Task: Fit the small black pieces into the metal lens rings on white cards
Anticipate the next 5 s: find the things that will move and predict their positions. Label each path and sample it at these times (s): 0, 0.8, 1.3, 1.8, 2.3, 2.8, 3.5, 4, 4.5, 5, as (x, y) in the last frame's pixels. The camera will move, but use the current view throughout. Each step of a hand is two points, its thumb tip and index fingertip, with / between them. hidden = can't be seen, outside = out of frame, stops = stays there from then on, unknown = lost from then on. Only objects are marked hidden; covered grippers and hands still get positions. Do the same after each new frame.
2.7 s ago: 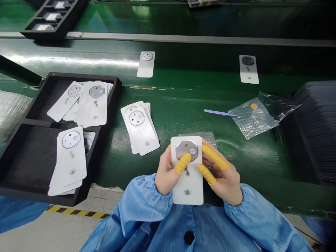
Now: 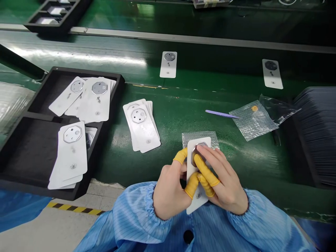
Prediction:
white card with metal lens ring: (198, 175) (164, 147) (142, 126) stops
white card with metal lens ring: (272, 74) (272, 74) (239, 89) (185, 114) (200, 168) (198, 169) (202, 163) (202, 160) (199, 162) (205, 164)
nearly empty clear backing sheet: (202, 143) (202, 143) (202, 143) (202, 143) (198, 148) (195, 149) (209, 145) stops
left hand: (201, 178)/(195, 154) (166, 134)/(164, 128) (127, 113)/(112, 102) (180, 133)/(150, 109) (204, 165)/(201, 159) (197, 167)/(205, 160) (199, 172)/(190, 142) (200, 175)/(194, 144) (201, 174)/(189, 143) (202, 162)/(200, 157)
right hand: (203, 175)/(195, 159) (221, 111)/(227, 92) unknown

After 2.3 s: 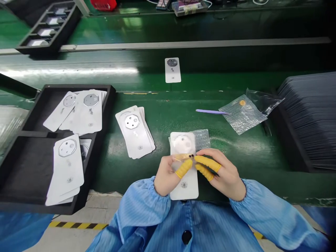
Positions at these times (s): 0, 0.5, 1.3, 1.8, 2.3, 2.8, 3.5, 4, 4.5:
white card with metal lens ring: (184, 166) (187, 167) (177, 160) (181, 157) (180, 160) (181, 161) (168, 153) (152, 155) (180, 164)
nearly empty clear backing sheet: (190, 147) (188, 149) (197, 143) (197, 143) (197, 143) (197, 143) (197, 143) (189, 158) (177, 147)
left hand: (195, 163)/(194, 158) (192, 166)/(199, 158) (191, 170)/(179, 142) (194, 173)/(184, 144) (194, 173)/(180, 143) (192, 160)/(190, 155) (176, 150)/(175, 152) (154, 144)/(151, 145) (184, 159)/(190, 154)
right hand: (201, 166)/(196, 159) (199, 163)/(190, 161) (195, 164)/(191, 152) (197, 172)/(191, 153) (195, 172)/(188, 152) (197, 163)/(206, 142) (194, 159)/(196, 136) (203, 157)/(198, 151) (197, 156)/(192, 148)

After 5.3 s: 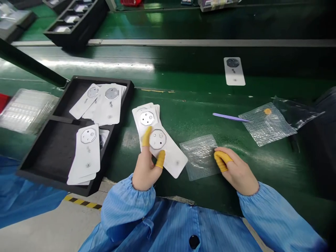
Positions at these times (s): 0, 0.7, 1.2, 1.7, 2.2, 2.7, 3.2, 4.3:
white card with metal lens ring: (166, 150) (212, 175) (213, 177) (216, 185) (210, 188) (206, 192) (207, 202) (202, 187)
nearly empty clear backing sheet: (200, 157) (203, 148) stops
left hand: (168, 154)/(156, 132) (212, 181)/(210, 159) (214, 183)/(212, 166) (219, 186)/(211, 153) (213, 172)/(213, 162) (204, 172)/(208, 170) (206, 184)/(208, 180) (203, 168)/(204, 164)
right hand: (218, 160)/(213, 154) (226, 180)/(212, 164) (218, 182)/(209, 170) (219, 183)/(216, 164) (219, 176)/(231, 153) (217, 177)/(228, 157) (217, 185)/(228, 165) (215, 173)/(227, 159)

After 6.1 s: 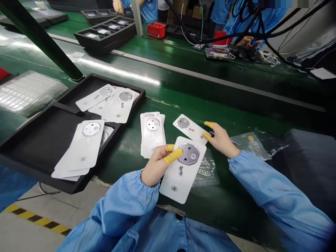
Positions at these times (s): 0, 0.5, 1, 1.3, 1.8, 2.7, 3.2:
white card with metal lens ring: (183, 169) (191, 187) (192, 188) (200, 223) (209, 227) (187, 191) (149, 134)
nearly empty clear backing sheet: (205, 170) (205, 170) (205, 170) (205, 170) (205, 170) (205, 170) (214, 170)
left hand: (185, 151)/(185, 155) (202, 182)/(202, 176) (203, 188)/(203, 184) (217, 200)/(217, 199) (221, 193)/(219, 191) (199, 178)/(196, 175) (145, 121)/(140, 111)
right hand: (203, 132)/(204, 125) (206, 183)/(202, 171) (207, 190)/(202, 176) (216, 189)/(211, 171) (223, 183)/(219, 168) (196, 180)/(200, 156) (228, 179)/(219, 171)

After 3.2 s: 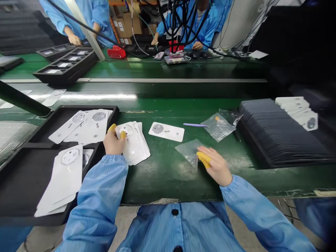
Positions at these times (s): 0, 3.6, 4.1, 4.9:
nearly empty clear backing sheet: (191, 153) (226, 121) stops
labelled plastic bag of black dot sheets: hidden (112, 28) (200, 125) (197, 125)
left hand: (123, 133)/(116, 125) (56, 20)/(74, 44) (186, 138)/(167, 115) (180, 134)/(169, 120)
right hand: (206, 157)/(198, 153) (228, 100)/(204, 87) (225, 126)/(225, 124) (236, 111)/(235, 98)

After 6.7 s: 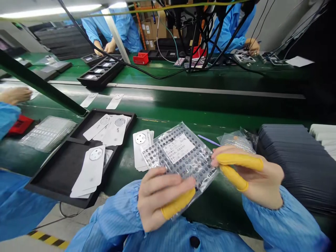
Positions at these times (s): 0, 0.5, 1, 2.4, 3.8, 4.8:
clear sheet full of black dots: hidden hidden hidden (110, 124) (193, 200) (203, 189)
left hand: (182, 190)/(183, 184) (162, 188)/(172, 184) unknown
right hand: (218, 168)/(219, 160) (221, 184)/(215, 187) unknown

